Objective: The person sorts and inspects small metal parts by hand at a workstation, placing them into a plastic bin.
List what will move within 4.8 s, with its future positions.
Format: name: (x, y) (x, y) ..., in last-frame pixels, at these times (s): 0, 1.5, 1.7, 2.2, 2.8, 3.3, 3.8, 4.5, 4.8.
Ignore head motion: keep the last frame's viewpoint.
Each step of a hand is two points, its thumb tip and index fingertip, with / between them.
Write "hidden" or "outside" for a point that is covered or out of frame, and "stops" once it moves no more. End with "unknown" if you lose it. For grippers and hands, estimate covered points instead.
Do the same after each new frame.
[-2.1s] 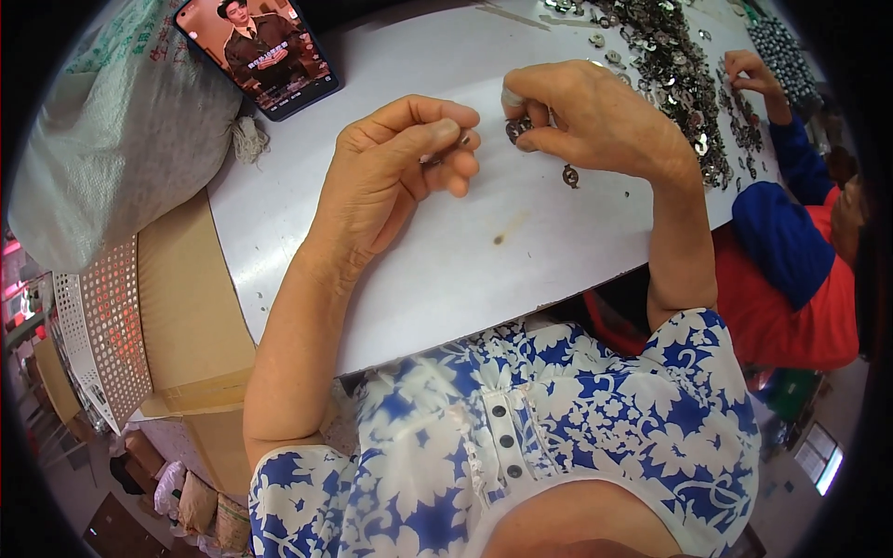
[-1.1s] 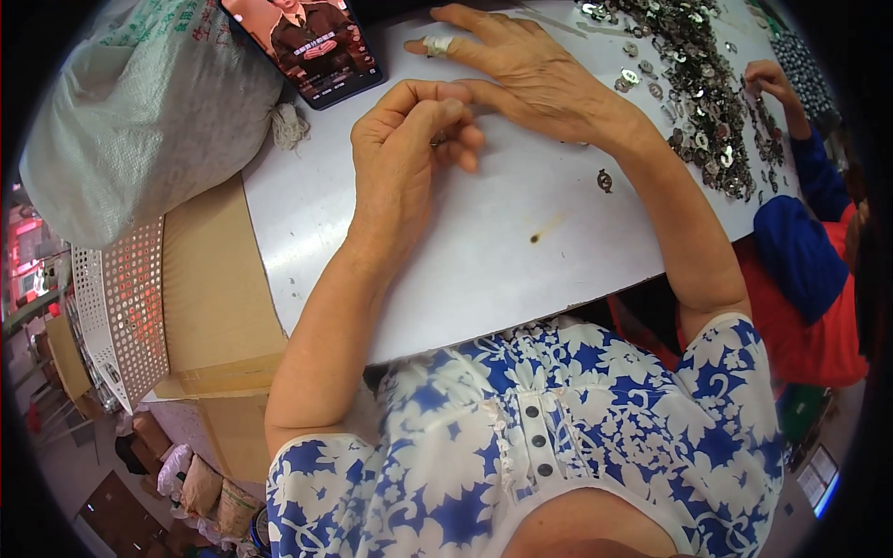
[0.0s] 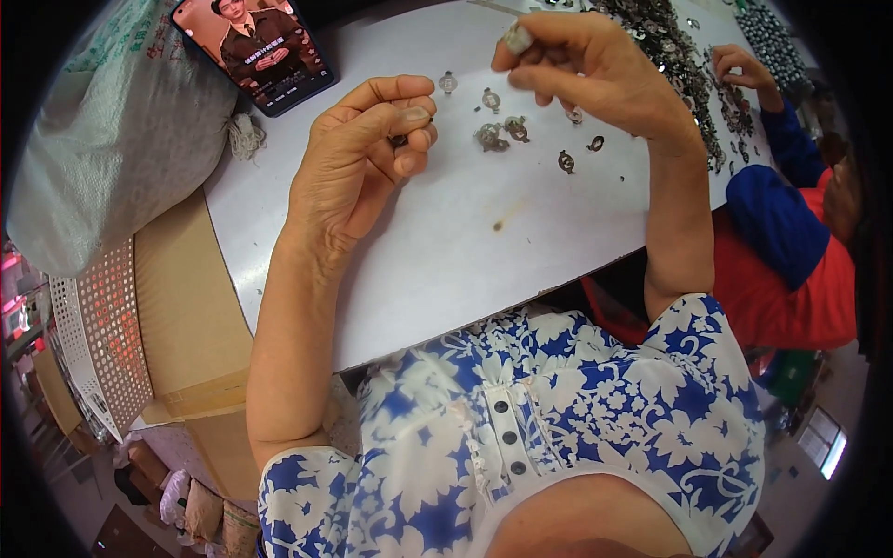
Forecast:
handful of small metal parts: (400, 138) (385, 136) (386, 134) (372, 153) (409, 143) (379, 150) (396, 155) (362, 142) (401, 151)
small oval metal plate: (516, 128) (516, 128) (516, 128) (516, 128) (516, 128) (516, 128) (516, 128) (492, 80) (458, 94)
left hand: (416, 106)/(427, 89) (364, 82)/(401, 106) (356, 76)/(388, 108) (324, 66)/(365, 118) (392, 81)/(439, 99) (379, 80)/(412, 104) (407, 99)/(434, 119) (359, 84)/(410, 89) (405, 93)/(456, 111)
right hand: (510, 87)/(502, 76) (494, 88)/(482, 75) (496, 86)/(488, 78) (502, 92)/(509, 84) (442, 79)/(440, 68) (453, 62)/(450, 62) (501, 115)/(498, 92) (491, 99)/(486, 84) (472, 112)/(456, 93)

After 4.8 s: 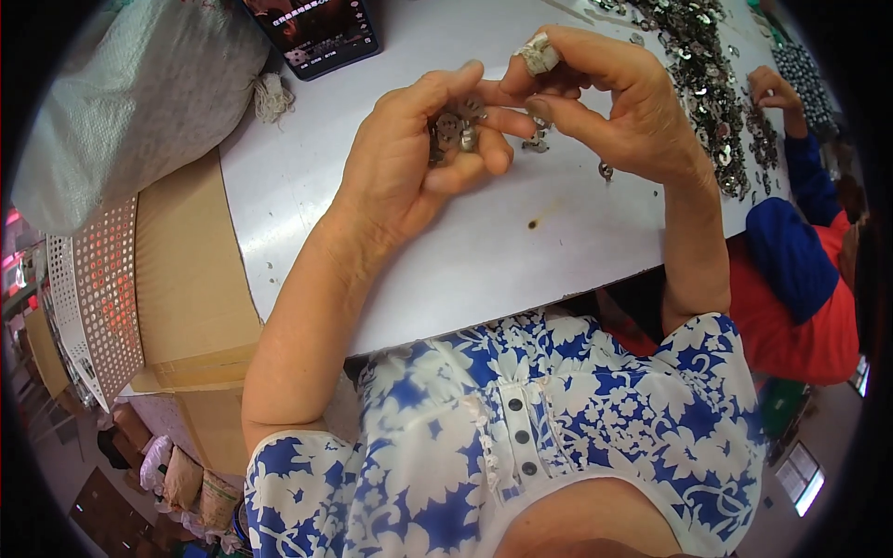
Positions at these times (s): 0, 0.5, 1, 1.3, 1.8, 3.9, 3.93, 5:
handful of small metal parts: (452, 131) (440, 125) (473, 146) (480, 139) (463, 142) (535, 250) (536, 254) hidden
small oval metal plate: (521, 82) (459, 101) hidden hidden hidden hidden hidden hidden
small clump of metal plates: (537, 135) (531, 109) (535, 113) (542, 116) hidden hidden hidden hidden
left hand: (466, 72)/(513, 99) (436, 54)/(513, 90) (504, 98)/(515, 114) (514, 93)/(520, 100) (501, 90)/(498, 104) (541, 194)/(552, 202) (534, 197)/(548, 207) (415, 206)/(427, 222)
right hand: (532, 103)/(520, 81) (549, 124)/(551, 98) (548, 106)/(549, 98) (573, 112)/(570, 105) (557, 108)/(565, 98) (610, 187)/(619, 194) (605, 188)/(615, 196) (502, 285)/(536, 275)

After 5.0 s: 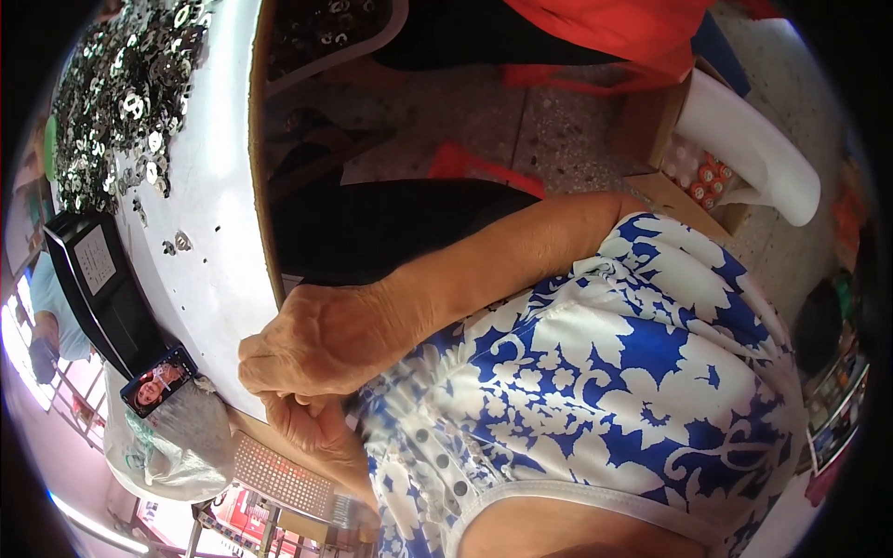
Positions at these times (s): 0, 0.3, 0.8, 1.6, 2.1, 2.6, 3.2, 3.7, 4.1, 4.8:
left hand: (258, 373)/(272, 367) (165, 366)/(172, 349) (47, 327)/(48, 323) (216, 310)/(174, 292) (449, 270)/(407, 188) (414, 264)/(350, 207) (236, 371)/(184, 353) (201, 388)/(158, 368) (204, 387)/(150, 371) (239, 384)/(191, 359)
right hand: (298, 388)/(288, 376) (387, 254)/(384, 243) (581, 202)/(584, 207) (538, 227)/(541, 223) (565, 182)/(565, 177) (574, 277)/(573, 273) (518, 213)/(528, 201) (516, 202)/(527, 180) (524, 195)/(532, 178) (536, 207)/(539, 203)

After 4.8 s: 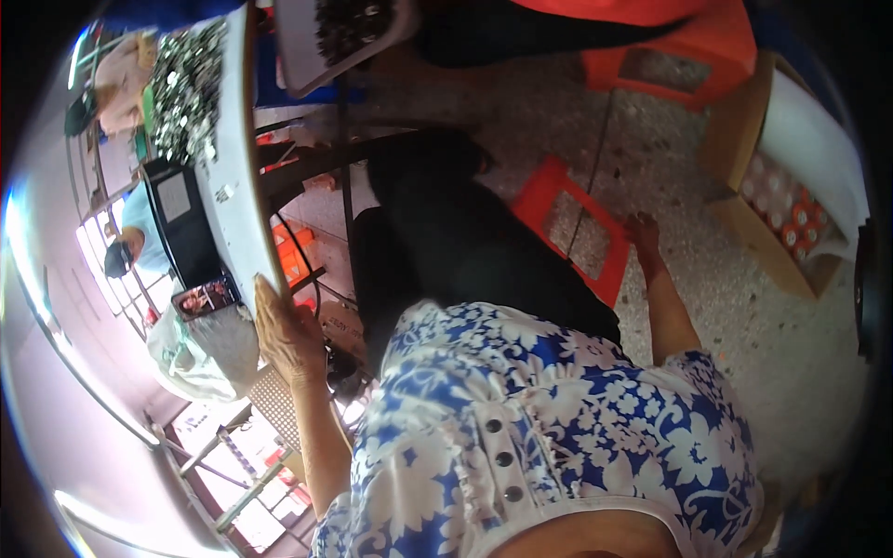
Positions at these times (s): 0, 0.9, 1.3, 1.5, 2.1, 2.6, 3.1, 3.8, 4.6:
left hand: (293, 309)/(256, 278) (343, 258)/(289, 235) (321, 257)/(296, 246) (321, 257)/(296, 246) (321, 255)/(301, 247) (323, 244)/(305, 239) (303, 276)/(288, 274) (310, 268)/(294, 268) (320, 259)/(306, 258)
right hand: (629, 215)/(635, 212) (408, 145)/(385, 81) (159, 267)/(134, 259) (149, 232)/(139, 232) (421, 213)/(407, 210) (500, 229)/(493, 214) unknown

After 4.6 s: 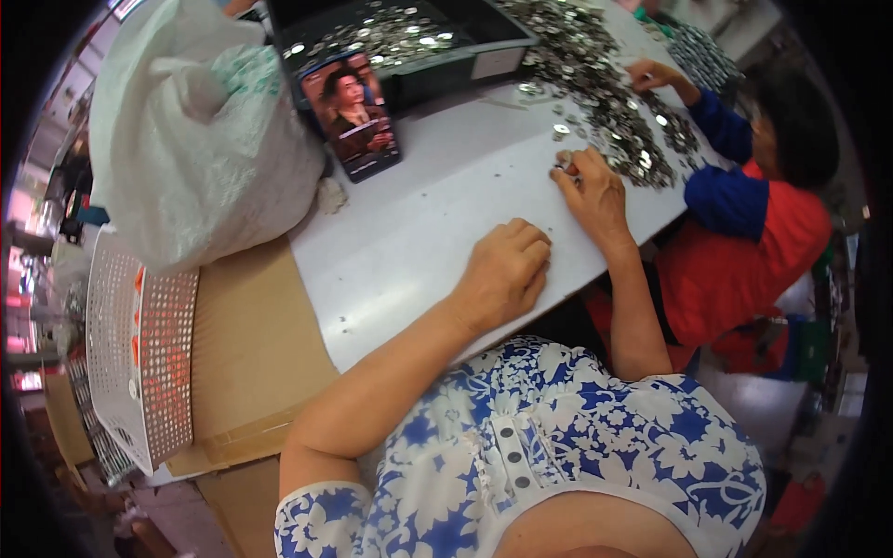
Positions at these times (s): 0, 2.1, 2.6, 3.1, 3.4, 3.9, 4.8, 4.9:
handful of shiny metal plates: hidden hidden (477, 203) (475, 201) (473, 201) (474, 209) (475, 225) (480, 234)
left hand: (538, 268)/(543, 258) (518, 212)/(513, 202) (462, 171)/(500, 181) (487, 201)/(504, 195) (463, 174)/(495, 185) (506, 213)/(516, 230) (467, 184)/(502, 203) (486, 196)/(510, 212)
right hand: (559, 176)/(567, 164) (484, 140)/(496, 138) (478, 149)/(490, 151) (505, 166)/(504, 160) (496, 154)/(494, 146) (541, 135)/(547, 118) (527, 115)/(535, 104) (553, 97)/(564, 84)

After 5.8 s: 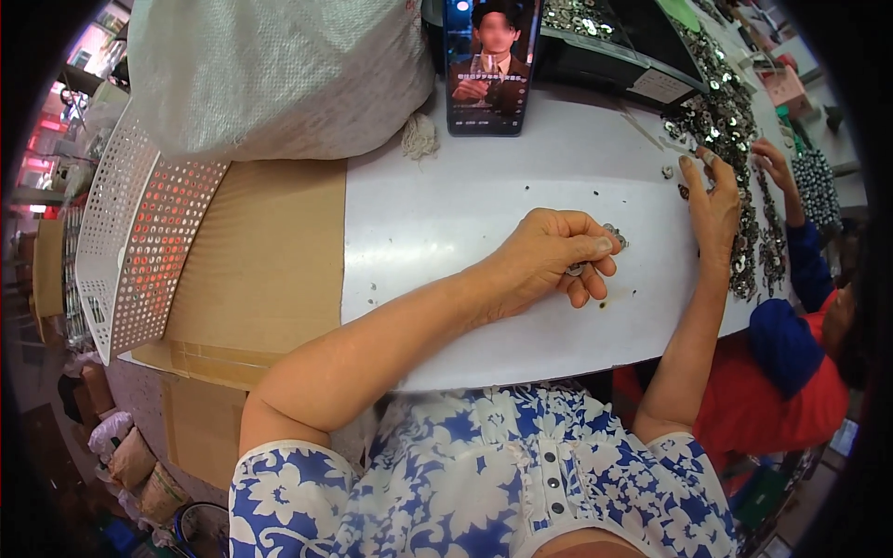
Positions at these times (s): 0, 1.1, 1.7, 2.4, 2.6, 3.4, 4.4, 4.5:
handful of shiny metal plates: (575, 268) (571, 267) (572, 266) (569, 261) (571, 260) (570, 258) (559, 230) (561, 232)
small oval metal plate: hidden (628, 191) (617, 198) (625, 205) (623, 206) (630, 207) (605, 236) (606, 239)
left hand: (607, 244)/(616, 254) (602, 239)/(613, 247) (602, 239)/(613, 245) (597, 231)/(609, 237) (597, 232)/(611, 238) (600, 232)/(612, 236) (599, 232)/(604, 227) (599, 233)/(605, 230)
right hand: (684, 163)/(696, 159) (635, 202)/(639, 188) (626, 208)/(632, 197) (640, 210)/(646, 190) (634, 218)/(641, 207) (638, 203)/(639, 189) (612, 229)/(610, 216) (611, 229)/(609, 217)

